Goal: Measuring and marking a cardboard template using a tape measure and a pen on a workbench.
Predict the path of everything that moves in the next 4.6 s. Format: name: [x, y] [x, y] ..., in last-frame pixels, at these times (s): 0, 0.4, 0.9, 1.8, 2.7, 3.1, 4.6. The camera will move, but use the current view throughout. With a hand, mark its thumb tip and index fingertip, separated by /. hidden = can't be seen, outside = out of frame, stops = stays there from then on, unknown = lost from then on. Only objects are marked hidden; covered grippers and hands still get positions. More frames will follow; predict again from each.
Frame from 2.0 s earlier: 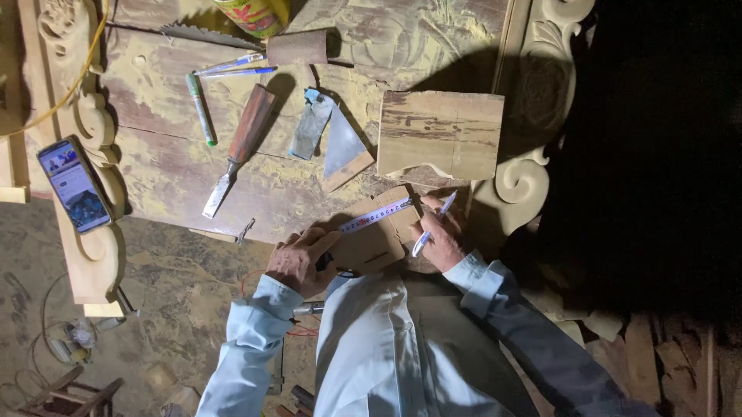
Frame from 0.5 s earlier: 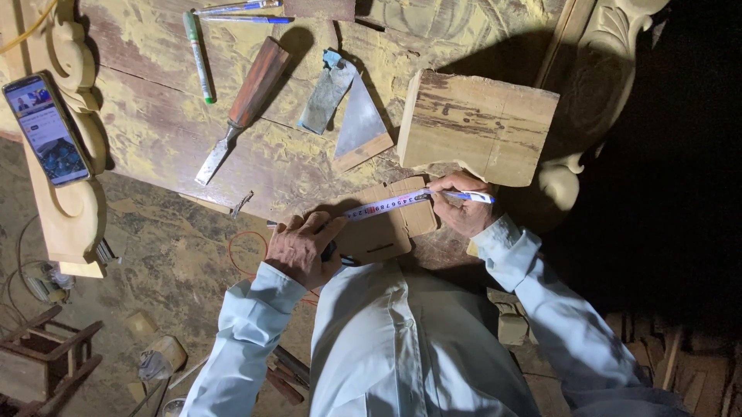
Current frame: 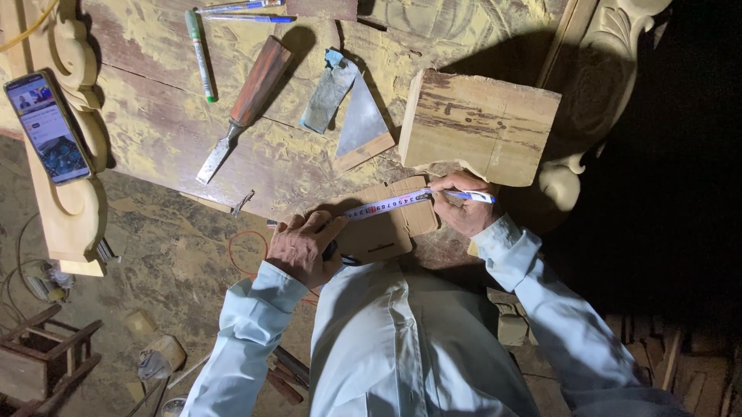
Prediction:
grey tape measure: [327, 249] [327, 249] [328, 250] [328, 250] [327, 249] [325, 251] [278, 154]
blue and white pen: [463, 195] [464, 194] [462, 204] [464, 200] [464, 201] [466, 199] [455, 227]
left hand: [335, 258]/[346, 217] [335, 259]/[346, 219] [335, 257]/[345, 219] [332, 256]/[346, 219] [334, 255]/[346, 220] [333, 257]/[345, 222] [297, 155]/[275, 114]
right hand: [437, 189]/[434, 190] [436, 188]/[434, 188] [439, 192]/[426, 188] [434, 192]/[434, 192] [435, 192]/[433, 192] [438, 191]/[437, 191] [433, 214]/[425, 214]

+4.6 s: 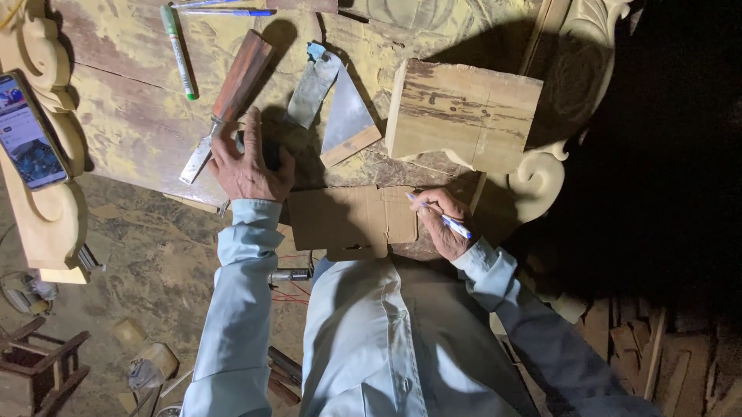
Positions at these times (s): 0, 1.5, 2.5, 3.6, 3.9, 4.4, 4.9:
left hand: [282, 151]/[256, 109] [379, 235]/[383, 216] stops

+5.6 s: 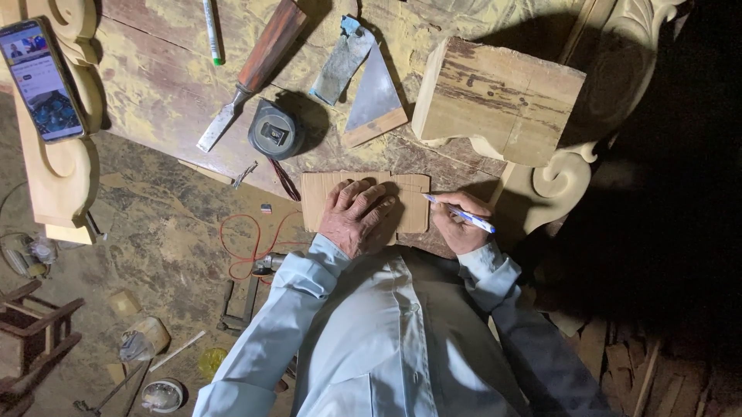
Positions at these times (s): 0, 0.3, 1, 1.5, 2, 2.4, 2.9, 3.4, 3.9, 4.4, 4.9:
blue and white pen: [461, 214] [461, 214] [432, 203] [431, 203] [431, 205] [431, 203] [431, 218] [429, 206] [429, 206] [431, 205] [468, 218]
left hand: [391, 224]/[395, 201] [391, 223]/[396, 200] [383, 220]/[386, 202] [382, 218]/[383, 203] [383, 221]/[383, 203] [385, 223]/[385, 203] [385, 223]/[384, 203] [383, 223]/[383, 204] [384, 222]/[384, 204] [384, 220]/[383, 204] [306, 163]/[290, 133]
right hand: [436, 201]/[436, 198] [436, 201]/[436, 198] [412, 192]/[411, 189] [409, 192]/[409, 191] [406, 194]/[407, 191] [409, 193]/[408, 190] [406, 205]/[401, 202] [409, 194]/[407, 192] [409, 194]/[407, 191] [409, 195]/[407, 191] [453, 206]/[444, 192]

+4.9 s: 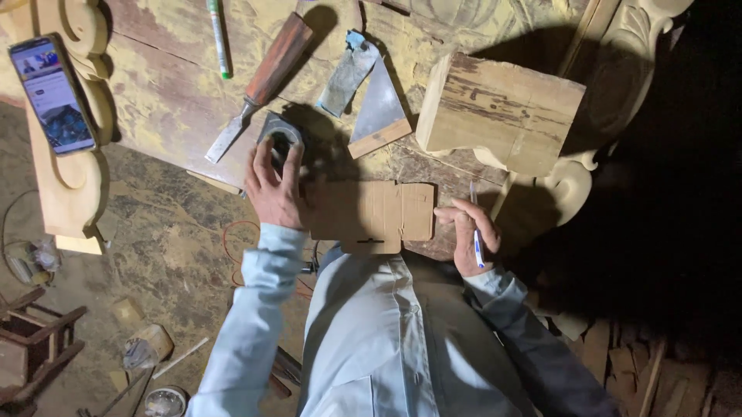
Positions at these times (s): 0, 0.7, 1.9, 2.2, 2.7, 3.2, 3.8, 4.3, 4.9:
grey tape measure: [279, 139] [350, 224] [310, 219] [312, 216] [311, 216] [310, 214] [316, 209] stops
blue and white pen: [475, 226] [474, 247] [444, 244] [443, 242] stops
left hand: [315, 173]/[299, 145] [378, 257]/[368, 228] [317, 231]/[340, 205] [317, 225]/[340, 198] [315, 225]/[342, 198] [317, 225]/[339, 194] [321, 219]/[348, 190] [324, 212]/[346, 187] [324, 210]/[346, 185]
right hand: [460, 215]/[450, 201] [438, 255]/[442, 229] [424, 247]/[436, 252] [425, 242]/[432, 248] [424, 243]/[434, 250] [426, 241]/[434, 250] [427, 238]/[436, 249] stops

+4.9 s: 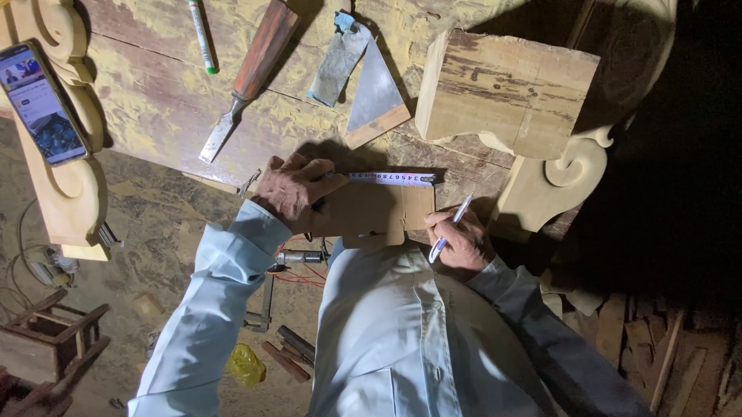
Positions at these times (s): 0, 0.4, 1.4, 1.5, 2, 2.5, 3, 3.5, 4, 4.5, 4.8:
grey tape measure: [314, 200] [315, 201] [318, 190] [318, 190] [315, 189] [316, 191] [316, 188] [280, 150] [273, 145] stops
blue and white pen: [450, 228] [450, 229] [450, 229] [450, 229] [450, 228] [451, 228] [449, 229] [448, 231] [452, 233] [445, 193] [438, 194]
left hand: [322, 206]/[342, 179] [320, 209]/[343, 179] [325, 200]/[347, 174] [324, 199]/[347, 175] [321, 199]/[347, 174] [321, 201]/[345, 174] [323, 196]/[345, 172] [294, 144]/[284, 108] [376, 211]/[375, 191] [372, 206]/[379, 186] [375, 205]/[380, 187]
right hand: [429, 225]/[438, 239] [429, 225]/[439, 239] [427, 226]/[438, 239] [427, 226]/[438, 239] [427, 225]/[437, 238] [429, 227]/[439, 239] [427, 224]/[438, 239] [427, 224]/[436, 239] [437, 228]/[429, 211] [410, 185]/[413, 182] [409, 184]/[414, 185]

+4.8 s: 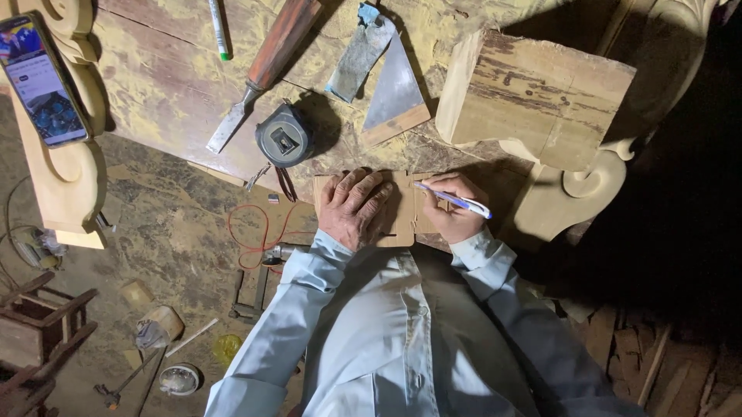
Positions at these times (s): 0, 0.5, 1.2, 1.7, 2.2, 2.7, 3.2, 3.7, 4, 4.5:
blue and white pen: [453, 199] [451, 200] [451, 203] [451, 202] [451, 205] [466, 200] [487, 209] [483, 209] [483, 210] [462, 218]
left hand: [388, 207]/[394, 189] [387, 207]/[395, 190] [386, 207]/[394, 189] [387, 206]/[394, 188] [386, 210]/[393, 189] [388, 210]/[393, 190] [390, 209]/[396, 189] [389, 208]/[396, 189] [389, 209]/[397, 192] [393, 227]/[376, 206]
right hand: [423, 187]/[429, 188] [421, 187]/[428, 190] [422, 188]/[427, 191] [423, 188]/[427, 190] [420, 191]/[426, 193] [433, 185]/[437, 184] [456, 195]/[464, 194] [451, 193]/[459, 195] [451, 194]/[458, 195] [461, 194]/[450, 176]

